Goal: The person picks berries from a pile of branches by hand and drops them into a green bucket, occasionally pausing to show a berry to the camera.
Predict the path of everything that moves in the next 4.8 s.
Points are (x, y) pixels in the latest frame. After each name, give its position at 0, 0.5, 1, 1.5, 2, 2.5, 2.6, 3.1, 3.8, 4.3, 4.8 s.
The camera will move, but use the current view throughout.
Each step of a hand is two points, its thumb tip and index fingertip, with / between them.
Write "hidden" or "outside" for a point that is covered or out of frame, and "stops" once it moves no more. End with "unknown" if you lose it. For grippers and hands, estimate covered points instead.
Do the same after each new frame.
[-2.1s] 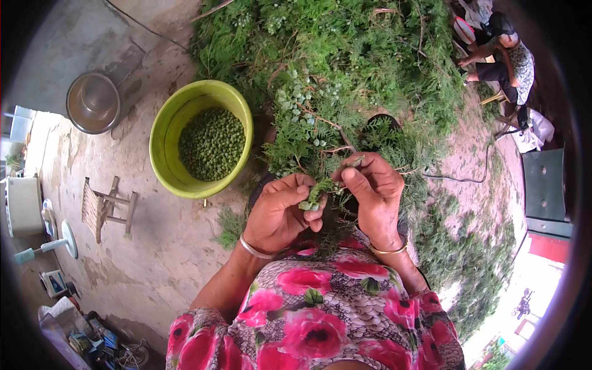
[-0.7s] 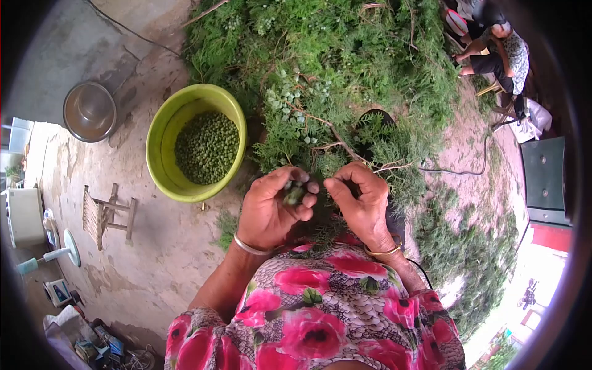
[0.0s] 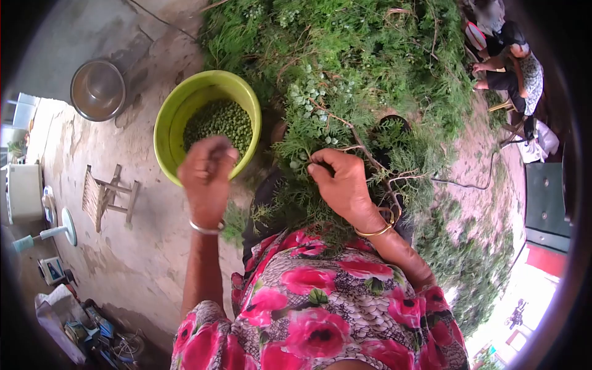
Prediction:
small cypress sprig: (301, 155) (313, 164) (328, 168) (356, 156) (378, 167) (367, 209) (358, 214) hidden hidden hidden hidden
leafy cypress branch with berries: hidden hidden hidden hidden (321, 194) (321, 194) (321, 194) (322, 193) (341, 175) (349, 179) (340, 185)
handful of green berries: hidden hidden (322, 189) (210, 152) hidden hidden hidden hidden hidden hidden hidden
left hand: (231, 151)/(220, 135) (323, 184)/(318, 183) (312, 181)/(321, 176) (192, 145)/(212, 132) (373, 266)/(379, 192) (380, 282)/(377, 233) (378, 286)/(372, 243) (361, 275)/(349, 239) (318, 240)/(319, 223) (305, 191)/(295, 167) (311, 195)/(306, 181)
right hand: (313, 168)/(315, 164) (329, 191)/(331, 188) (343, 185)/(339, 186) (358, 167)/(355, 166) (394, 172)/(384, 158) (357, 219)/(359, 203) (352, 225)/(349, 202) (347, 198)/(353, 196) (349, 191)/(355, 192) (359, 198)/(354, 193) (350, 206)/(351, 206)

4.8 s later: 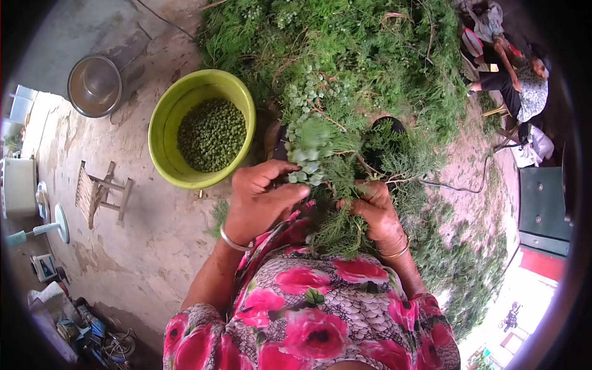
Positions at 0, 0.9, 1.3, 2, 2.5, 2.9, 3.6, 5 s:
leafy cypress branch with berries: (333, 180) (343, 180) (346, 183) (338, 190) (335, 189) (333, 189) (341, 177) (340, 177)
handful of green berries: hidden hidden (273, 179) hidden hidden (282, 177) (292, 197) hidden
left hand: (304, 190)/(299, 176) (320, 186)/(312, 197) (267, 161)/(281, 163) (316, 180)/(310, 187) (311, 190)/(309, 189) (284, 169)/(282, 166) (286, 184)/(292, 183) (306, 166)/(306, 166)
right hand: (342, 203)/(344, 203) (350, 200)/(345, 195) (350, 203)/(347, 196) (342, 208)/(337, 197) (337, 208)/(341, 203) (340, 207)/(349, 205) (343, 191)/(344, 194) (337, 208)/(356, 204)

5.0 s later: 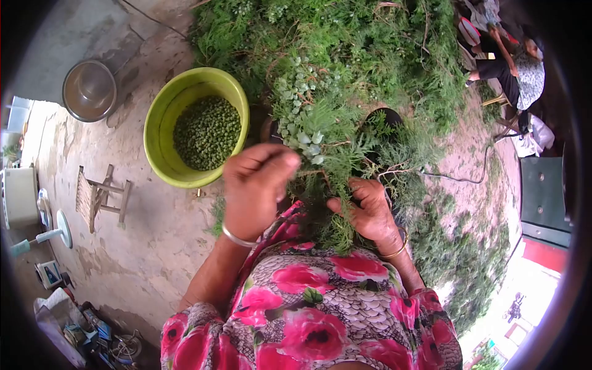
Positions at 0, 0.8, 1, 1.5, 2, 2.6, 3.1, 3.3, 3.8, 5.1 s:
leafy cypress branch with berries: (331, 171) (331, 175) (358, 168) (352, 166) (342, 170) (336, 172) (340, 172) (333, 175) (340, 174) (332, 177)
handful of green berries: hidden hidden (246, 162) hidden hidden hidden hidden hidden (258, 198) hidden
left hand: (293, 162)/(294, 162) (290, 156)/(290, 154) (244, 147)/(249, 146) (310, 209)/(303, 216) (278, 195)/(274, 188) (283, 182)/(277, 180) (285, 179)/(281, 177) (298, 189)/(292, 186) (273, 178)/(273, 170) (302, 211)/(299, 216)
right hand: (330, 204)/(349, 199) (331, 202)/(347, 198) (364, 183)/(373, 173) (383, 184)/(379, 161) (344, 190)/(354, 163) (330, 203)/(331, 178) (329, 202)/(330, 182) (320, 208)/(322, 180) (333, 206)/(337, 182) (343, 204)/(331, 189)

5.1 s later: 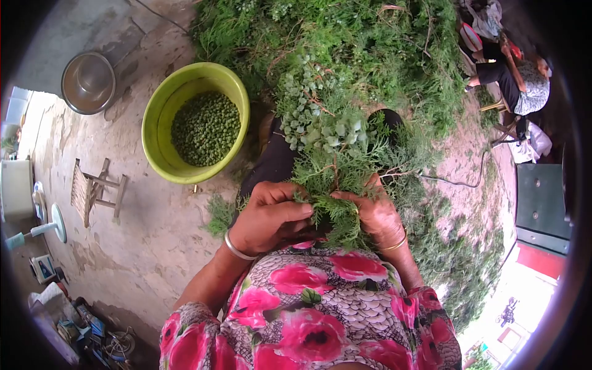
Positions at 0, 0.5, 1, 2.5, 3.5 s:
leafy cypress branch with berries: (337, 176) (354, 167) (355, 172) (330, 181) (331, 187)
left hand: (307, 209)/(304, 214) (190, 142)/(217, 134) (222, 116)/(219, 96) (309, 170)/(304, 151) (281, 122)/(299, 127)
right hand: (345, 203)/(334, 187) (357, 193)/(358, 168) (347, 194)/(347, 171) (319, 209)/(328, 201) (321, 208)/(338, 212)

